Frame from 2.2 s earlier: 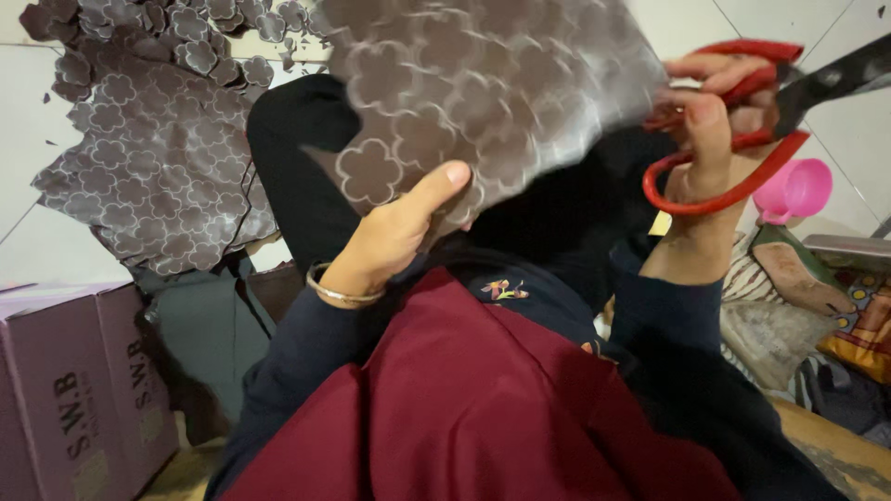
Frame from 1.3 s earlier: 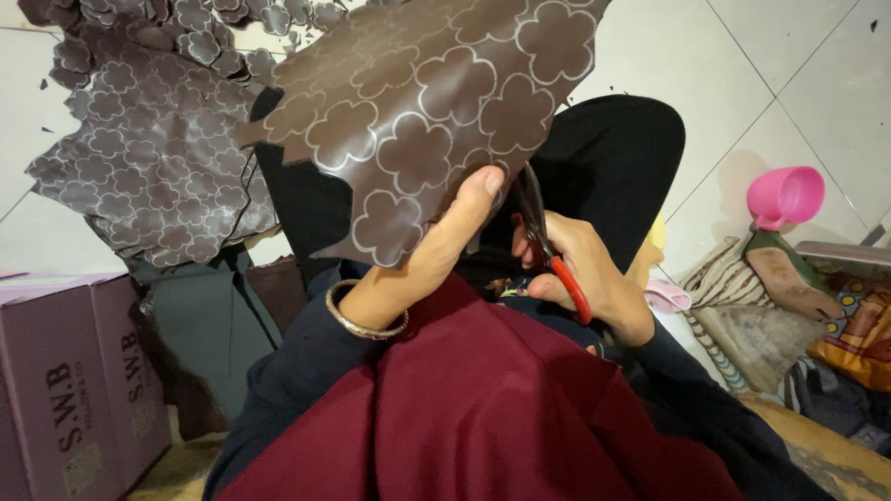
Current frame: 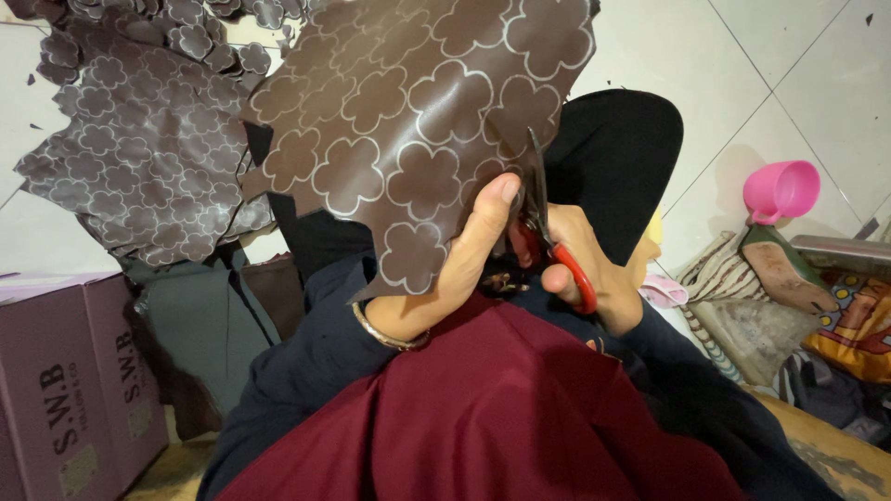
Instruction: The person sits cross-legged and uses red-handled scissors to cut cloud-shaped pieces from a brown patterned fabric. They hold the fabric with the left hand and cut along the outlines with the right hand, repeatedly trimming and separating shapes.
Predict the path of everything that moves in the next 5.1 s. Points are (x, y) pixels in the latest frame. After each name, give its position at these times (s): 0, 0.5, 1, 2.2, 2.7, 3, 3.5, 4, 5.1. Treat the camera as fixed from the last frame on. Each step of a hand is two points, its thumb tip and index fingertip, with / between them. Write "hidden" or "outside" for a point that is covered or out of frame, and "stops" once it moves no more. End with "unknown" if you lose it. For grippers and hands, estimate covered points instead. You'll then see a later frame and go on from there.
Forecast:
red-handled scissors: (543, 234) (548, 228) (559, 225) (564, 227) (557, 225) (558, 224) (574, 236) (537, 221) (555, 232)
brown patterned fabric sheet: (425, 111) (424, 113) (446, 100) (461, 99) (463, 96) (466, 97) (504, 125) (469, 101) (504, 125)
left hand: (507, 184)/(525, 210) (509, 189)/(530, 209) (501, 198)/(514, 186) (514, 193)/(519, 192) (517, 194)/(526, 204) (516, 197)/(528, 204) (509, 202)/(503, 214) (469, 143)/(445, 147) (514, 189)/(495, 103)
right hand: (567, 286)/(531, 254) (587, 281)/(546, 249) (600, 278)/(569, 250) (620, 276)/(568, 259) (610, 273)/(564, 264) (607, 274)/(565, 265) (629, 278)/(575, 264) (545, 270)/(541, 254) (598, 290)/(549, 255)

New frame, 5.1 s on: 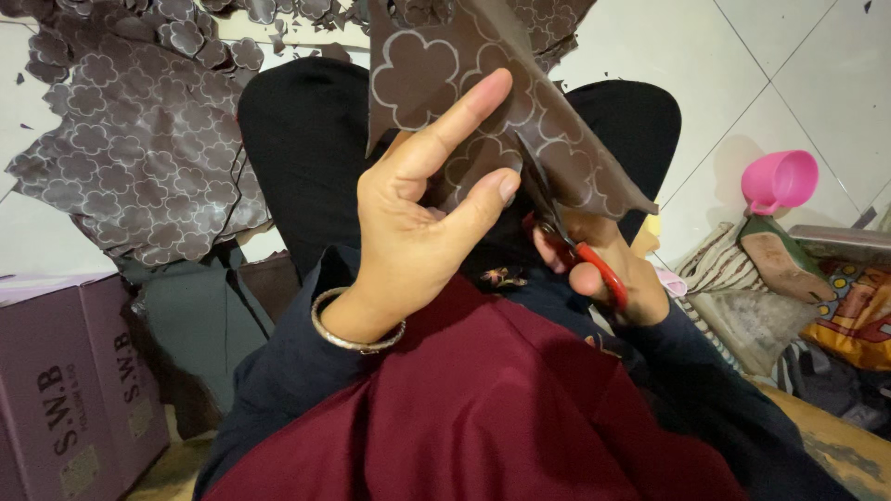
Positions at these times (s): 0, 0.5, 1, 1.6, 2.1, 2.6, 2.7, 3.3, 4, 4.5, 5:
red-handled scissors: (554, 225) (568, 232) (592, 245) (598, 244) (578, 236) (583, 240) (580, 240) (562, 227) (563, 230) (563, 228) (565, 223)
brown patterned fabric sheet: (501, 118) (501, 119) (509, 127) (511, 133) (508, 125) (501, 118) (503, 119) stops
left hand: (512, 183)/(491, 96) (512, 192)/(498, 103) (515, 207)/(519, 114) (514, 218)/(533, 123) (504, 198)/(528, 104) (500, 181)/(518, 86) (502, 188)/(523, 93) (520, 187)/(507, 74) (519, 191)/(492, 79) (519, 191)/(490, 82) (528, 190)/(502, 84)
right hand: (597, 283)/(548, 249) (608, 280)/(546, 239) (621, 282)/(561, 229) (632, 283)/(562, 213) (617, 284)/(546, 220) (629, 273)/(567, 264) (620, 277)/(555, 258) (594, 263)/(536, 244) (607, 275)/(537, 236) (597, 264)/(525, 212) (604, 263)/(530, 214)

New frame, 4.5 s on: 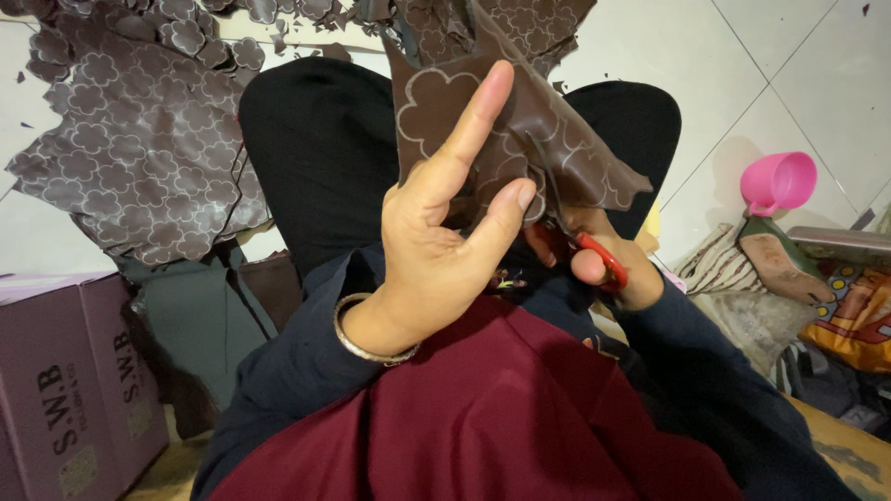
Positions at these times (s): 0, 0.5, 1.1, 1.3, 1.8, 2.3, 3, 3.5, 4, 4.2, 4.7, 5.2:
red-handled scissors: (562, 228) (565, 223) (569, 226) (569, 223) (714, 281) (607, 484) (653, 215) (625, 76) (603, 137) (578, 208) (558, 219) (559, 224)
brown patterned fabric sheet: (512, 122) (510, 119) (514, 119) (506, 119) (387, 52) (381, 46) (365, 44) (430, 119) (418, 69) (417, 65) (450, 83) (461, 87)
left hand: (519, 191)/(491, 83) (528, 190)/(503, 84) (529, 191)/(509, 76) (517, 179)/(493, 67) (401, 127)/(361, 6) (381, 107)/(357, 24) (394, 111)/(363, 142) (477, 163)/(466, 105) (450, 151)/(438, 122) (460, 152)/(445, 141) (479, 170)/(470, 158) (477, 176)/(471, 159)
right hand: (597, 264)/(525, 212) (604, 263)/(530, 215) (617, 258)/(543, 237) (615, 259)/(542, 239) (703, 347)/(623, 297) (776, 466)/(776, 496) (601, 263)/(620, 229) (511, 107)/(548, 93) (563, 188)/(557, 164) (551, 243)/(564, 213) (543, 265)/(563, 240) (546, 270)/(571, 245)

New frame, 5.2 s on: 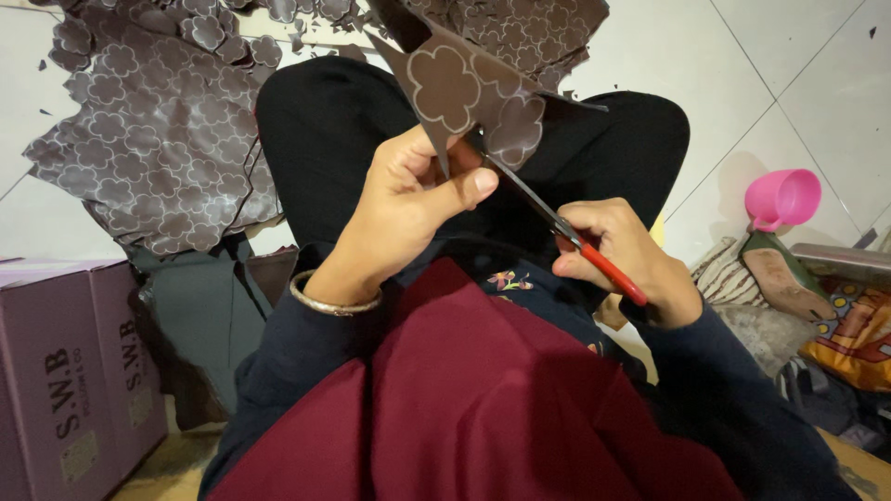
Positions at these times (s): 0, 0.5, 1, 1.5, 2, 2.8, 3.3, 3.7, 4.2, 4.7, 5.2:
red-handled scissors: (565, 230) (548, 226) (547, 224) (556, 225) (568, 229) (563, 236) (574, 212) (616, 179) (589, 128) (575, 135) (544, 154)
brown patterned fabric sheet: (476, 90) (481, 101) (483, 102) (480, 111) (485, 124) (481, 124) (406, 61) (443, 7) (443, 7) (443, 7) outside
left hand: (489, 178)/(483, 162) (488, 198)/(484, 176) (489, 200)/(492, 173) (485, 205)/(486, 177) (488, 218)/(485, 174) (490, 217)/(489, 152) (457, 163)/(462, 119) (434, 171)/(436, 136) (536, 478)/(608, 431) unknown
right hand: (552, 275)/(577, 251) (550, 271)/(543, 247) (556, 270)/(557, 254) (538, 280)/(577, 226) (550, 292)/(583, 217) (561, 293)/(581, 238) (572, 259)/(571, 236) (613, 203)/(596, 218) (571, 143)/(555, 163) (552, 144)/(535, 166) (529, 167)/(514, 193)

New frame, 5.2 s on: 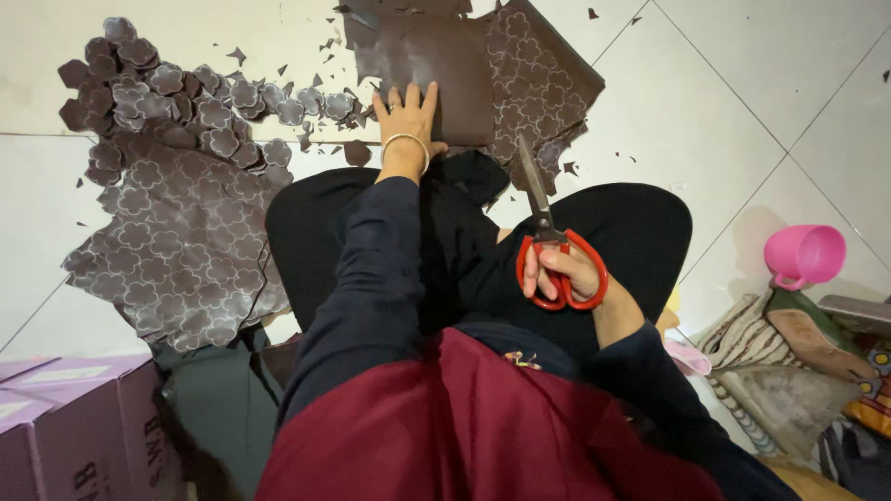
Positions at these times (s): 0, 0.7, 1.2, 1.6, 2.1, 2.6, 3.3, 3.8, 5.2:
red-handled scissors: (547, 230) (525, 196) (673, 189) (631, 213) (581, 253) (560, 299) (600, 238) (558, 288) (571, 311)
brown patterned fabric sheet: (425, 70) (461, 85) (458, 165) (500, 212) (405, 218) (412, 235) (473, 219) (416, 248) (459, 263)
left hand: (455, 147)/(444, 53) (387, 30)/(392, 21) (396, 228)/(432, 190) (498, 255)/(508, 222) (468, 238)/(504, 232) (458, 246)/(488, 236) (510, 252)/(517, 256) (475, 251)/(474, 236) (512, 304)/(518, 288)
right hand: (533, 244)/(519, 267) (498, 216)/(481, 212) (587, 222)/(593, 190) (534, 246)/(541, 223) (545, 300)/(539, 271) (539, 333)/(538, 296) (532, 269)/(523, 243) (550, 340)/(542, 289) (578, 369)/(559, 322)

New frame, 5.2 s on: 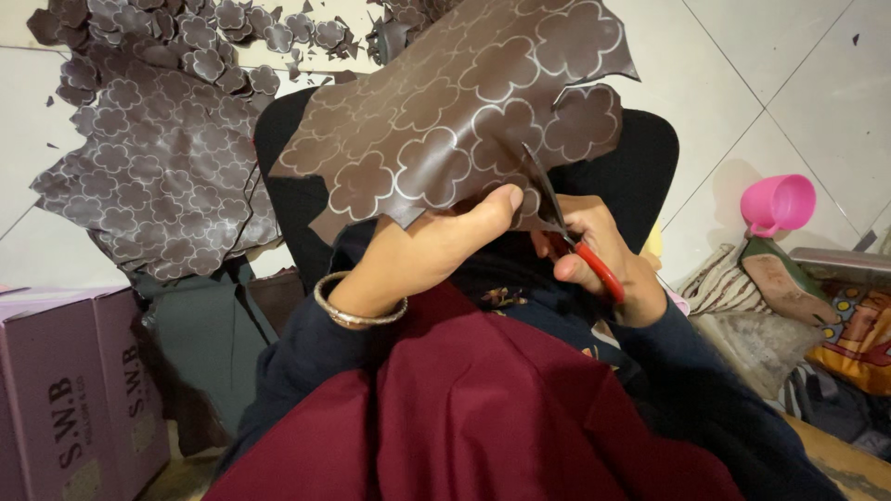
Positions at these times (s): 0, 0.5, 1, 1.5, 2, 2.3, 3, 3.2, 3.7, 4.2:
red-handled scissors: (562, 231) (566, 229) (580, 221) (598, 211) (546, 170) (533, 194) (551, 214) stops
brown patterned fabric sheet: (466, 111) (474, 115) (485, 114) (494, 116) (427, 67) (494, 94) (517, 127) (524, 127) stops
left hand: (510, 199)/(516, 185) (513, 202)/(522, 177) (513, 208)/(524, 181) (512, 206)/(531, 157) (484, 96)/(470, 80) (476, 115)/(473, 97) (508, 173)/(494, 67) (503, 178)/(488, 66) (502, 178)/(490, 59) (511, 181)/(491, 58)
right hand: (571, 275)/(549, 251) (574, 273)/(560, 247) (589, 267)/(574, 221) (604, 258)/(573, 183) (533, 208)/(551, 202) (510, 229)/(532, 218) (570, 263)/(528, 208) (571, 259)/(522, 205) (582, 261)/(523, 217) (578, 259)/(523, 222)

